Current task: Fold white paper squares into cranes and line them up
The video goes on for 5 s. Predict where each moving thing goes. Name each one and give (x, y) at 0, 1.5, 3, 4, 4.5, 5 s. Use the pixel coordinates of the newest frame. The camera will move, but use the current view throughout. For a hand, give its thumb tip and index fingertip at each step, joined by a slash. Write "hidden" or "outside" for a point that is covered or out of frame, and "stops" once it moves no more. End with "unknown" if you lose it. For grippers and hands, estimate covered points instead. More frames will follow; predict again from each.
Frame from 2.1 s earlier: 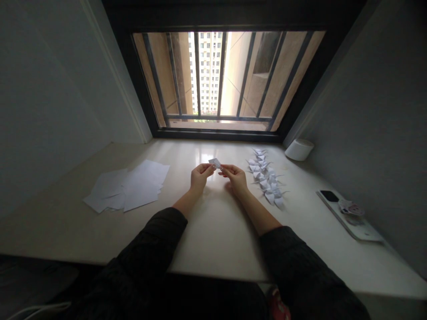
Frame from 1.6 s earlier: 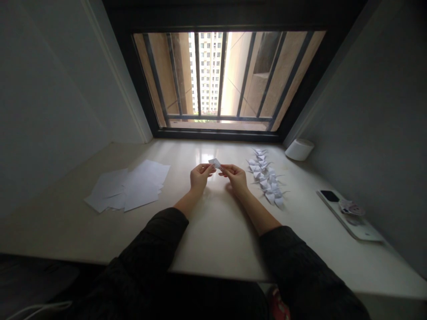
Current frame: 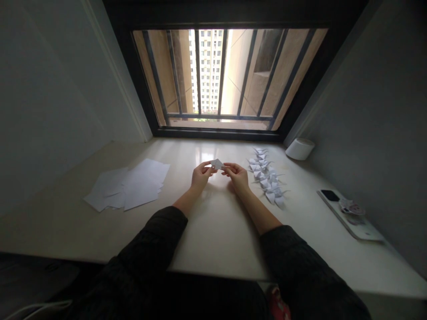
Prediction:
left hand: (216, 166)/(214, 163) (213, 165)/(215, 167) (211, 163)/(213, 160) (216, 169)/(215, 161) (219, 172)/(220, 167) (221, 177)/(220, 172)

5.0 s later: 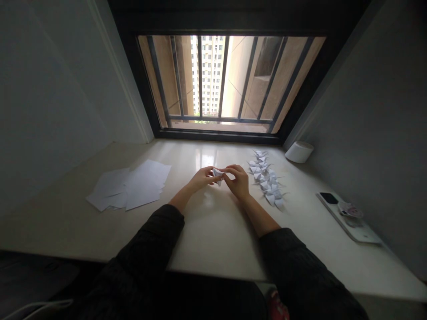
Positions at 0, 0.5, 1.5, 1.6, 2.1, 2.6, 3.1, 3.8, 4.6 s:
left hand: (222, 178)/(221, 174) (219, 179)/(217, 174) (213, 172)/(216, 169) (214, 172)/(217, 168) (217, 173)/(215, 164) (215, 170)/(214, 164) (213, 169)/(213, 164) (214, 170)/(213, 164) (216, 172)/(216, 162)

